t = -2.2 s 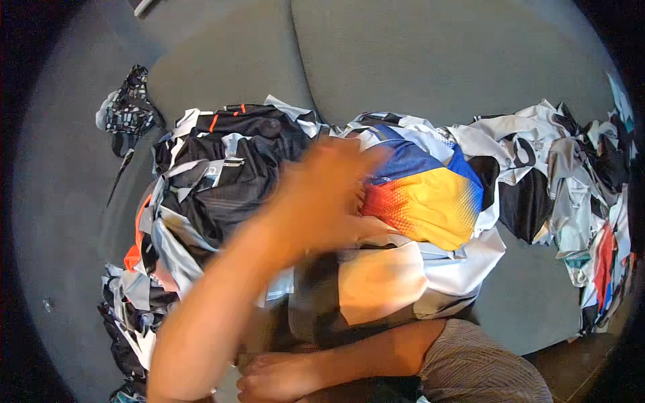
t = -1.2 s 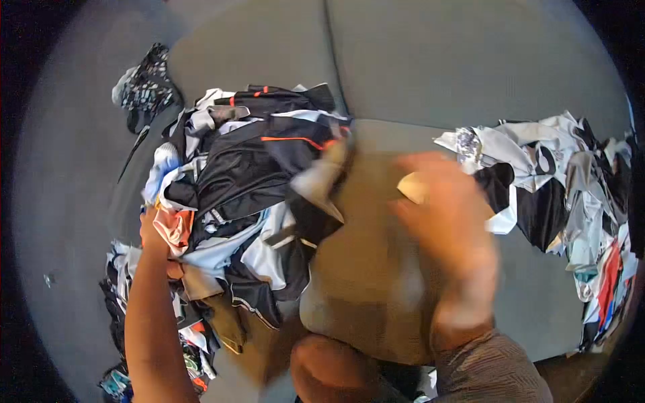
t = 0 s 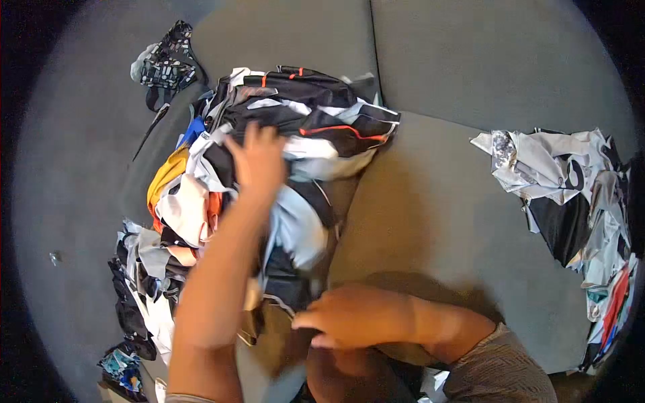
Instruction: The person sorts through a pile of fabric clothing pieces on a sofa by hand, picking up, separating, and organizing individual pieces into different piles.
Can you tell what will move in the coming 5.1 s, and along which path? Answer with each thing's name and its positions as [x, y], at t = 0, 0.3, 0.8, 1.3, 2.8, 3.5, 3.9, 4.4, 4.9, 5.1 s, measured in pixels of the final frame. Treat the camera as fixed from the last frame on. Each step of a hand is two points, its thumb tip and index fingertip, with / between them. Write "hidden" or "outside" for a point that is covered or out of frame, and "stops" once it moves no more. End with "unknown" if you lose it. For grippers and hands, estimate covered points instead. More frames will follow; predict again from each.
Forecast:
black and pale grey fabric bunch: [277, 207] [209, 198] [188, 190] [188, 190] hidden hidden hidden hidden hidden hidden
black fabric bunch with thin orange stripes: [307, 106] [307, 106] [307, 106] [248, 105] hidden hidden hidden hidden hidden hidden
olive and mixed fabric bunch: [238, 305] [238, 305] [238, 305] [238, 305] [192, 144] [203, 162] stops
white printed fabric piece: hidden hidden hidden hidden hidden hidden hidden [93, 264] outside outside
green, striped and dotted fabric bunch: hidden hidden hidden hidden [189, 193] [194, 228] stops
left hand: [279, 152]/[277, 143] [147, 176]/[146, 168] [320, 146]/[345, 113] [219, 136]/[223, 129] [163, 127]/[153, 113] [206, 391]/[194, 386] [202, 396]/[190, 391] [200, 399]/[187, 394] outside outside
right hand: [325, 342]/[315, 328] [303, 316]/[301, 305] [294, 334]/[280, 323] [307, 328]/[293, 317] [298, 324]/[285, 311] [275, 300]/[256, 289] [192, 376]/[170, 363] [81, 238]/[91, 225] outside [147, 387]/[153, 391]

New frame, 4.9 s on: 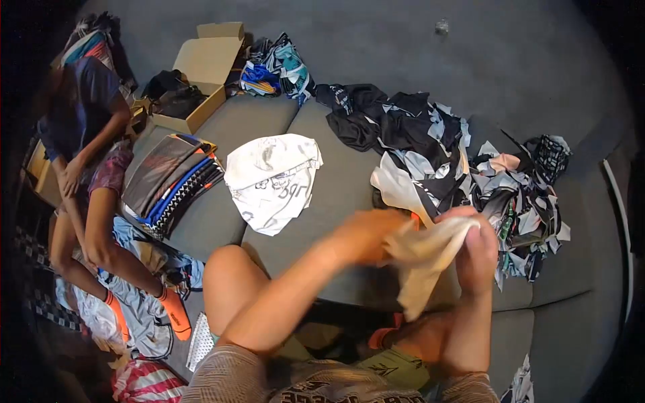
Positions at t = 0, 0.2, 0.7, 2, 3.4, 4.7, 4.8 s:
white printed fabric piece: [428, 257] [386, 228] [368, 229] [308, 189] [247, 151] stops
white fabric piece with grey lettering: [273, 181] [278, 177] [229, 141] [265, 139] hidden hidden hidden
black and white fabric bunch with orange band: [405, 196] [405, 196] [405, 196] [408, 214] [553, 162] hidden hidden
white fabric piece with brown and black band: hidden hidden hidden hidden hidden [475, 134] [490, 129]
left hand: [404, 248]/[410, 214] [281, 192]/[266, 169] [199, 117]/[196, 100] [293, 161]/[299, 149] [289, 143]/[294, 132] [307, 156]/[314, 146] [306, 156]/[313, 146]
right hand: [475, 222]/[458, 221] [454, 216]/[441, 217] [418, 230]/[417, 229] [430, 245]/[430, 223] [609, 123]/[607, 104] [507, 104]/[506, 104] [528, 100]/[525, 100]

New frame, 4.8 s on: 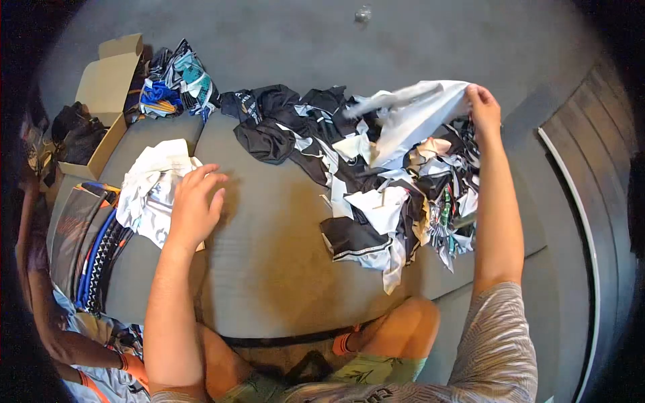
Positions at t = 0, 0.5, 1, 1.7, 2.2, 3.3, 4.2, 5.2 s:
white fabric piece with brown and black band: [418, 119] [337, 179] stops
left hand: [215, 194]/[220, 180] [230, 209]/[235, 193] [248, 218]/[252, 202] [249, 222]/[257, 204] [251, 223]/[259, 205] unknown
right hand: [467, 89]/[463, 88] [352, 254]/[354, 219] [346, 255]/[339, 235] [347, 256]/[341, 241] [347, 257]/[342, 246] [520, 359]/[510, 346] [509, 366]/[501, 359] [458, 211]/[459, 215]

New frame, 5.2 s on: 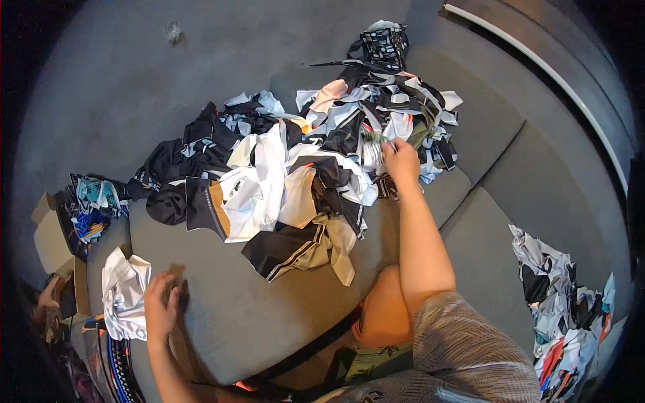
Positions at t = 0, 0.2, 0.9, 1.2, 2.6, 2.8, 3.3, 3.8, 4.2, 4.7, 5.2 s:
green, striped and dotted fabric bunch: [375, 149] [337, 153] [219, 328] [215, 325] [241, 313] stops
black fabric piece with striped trim: [287, 250] [287, 250] [290, 243] [300, 205] [282, 247] stops
left hand: [176, 295]/[172, 279] [176, 288]/[167, 269] [184, 319]/[193, 301] [175, 332]/[189, 315] [233, 329]/[244, 290] stops
right hand: [383, 148]/[389, 151] [290, 175]/[288, 172] [282, 274]/[252, 255] [297, 220]/[278, 210] [451, 364]/[430, 375] [448, 365]/[426, 376] [448, 370]/[429, 375] [450, 364]/[431, 372] [431, 374]/[414, 380] [458, 355]/[440, 366] [451, 354]/[437, 366]

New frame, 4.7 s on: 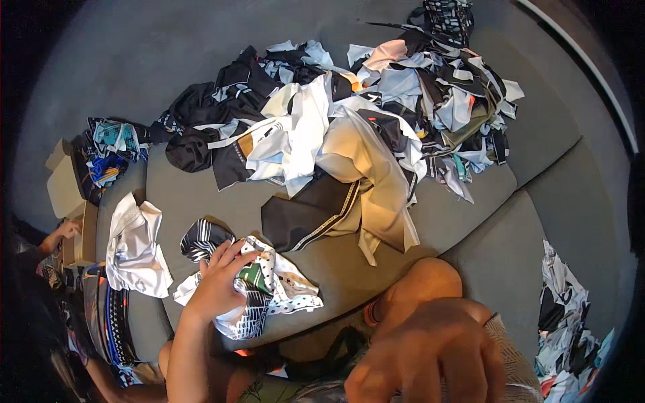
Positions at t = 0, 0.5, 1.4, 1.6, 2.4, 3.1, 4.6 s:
green, striped and dotted fabric bunch: [250, 278] [250, 278] [250, 278] [250, 278] [250, 278] [250, 278] [237, 157]
right hand: outside outside [497, 402]/outside [506, 395]/outside [512, 395]/[504, 402] outside [307, 326]/[298, 312]

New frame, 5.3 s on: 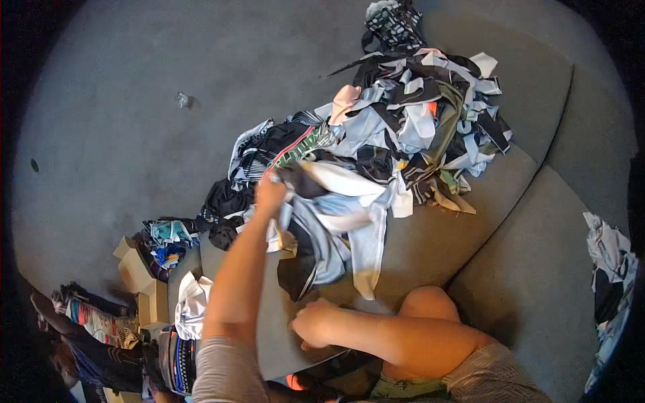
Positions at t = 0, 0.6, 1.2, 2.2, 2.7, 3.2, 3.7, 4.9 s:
white fabric piece with brown and black band: [297, 207] [228, 156] [241, 225] stops
black fabric piece with striped trim: [302, 260] [239, 221] [267, 244] [267, 244] [267, 244] [267, 244] [267, 244] hidden
dark grey fabric piece with olive lines: hidden hidden [355, 226] [267, 325] [271, 321] [274, 322] [253, 313] hidden
dark grey and white fabric piece: hidden hidden hidden [292, 238] [315, 202] [365, 199] [285, 294] hidden
left hand: [281, 185]/[277, 174] [196, 149]/[195, 135] [356, 238]/[357, 219] [214, 324]/[209, 312] [236, 333]/[231, 318] [238, 336]/[239, 325] [268, 333]/[256, 311] [447, 171]/[453, 138]
right hand: [311, 341]/[312, 330] [307, 352]/[304, 339] [313, 353]/[312, 338] [315, 244]/[304, 234] [352, 162]/[353, 150] [370, 159]/[369, 145] [275, 341]/[269, 337] [460, 250]/[459, 244]

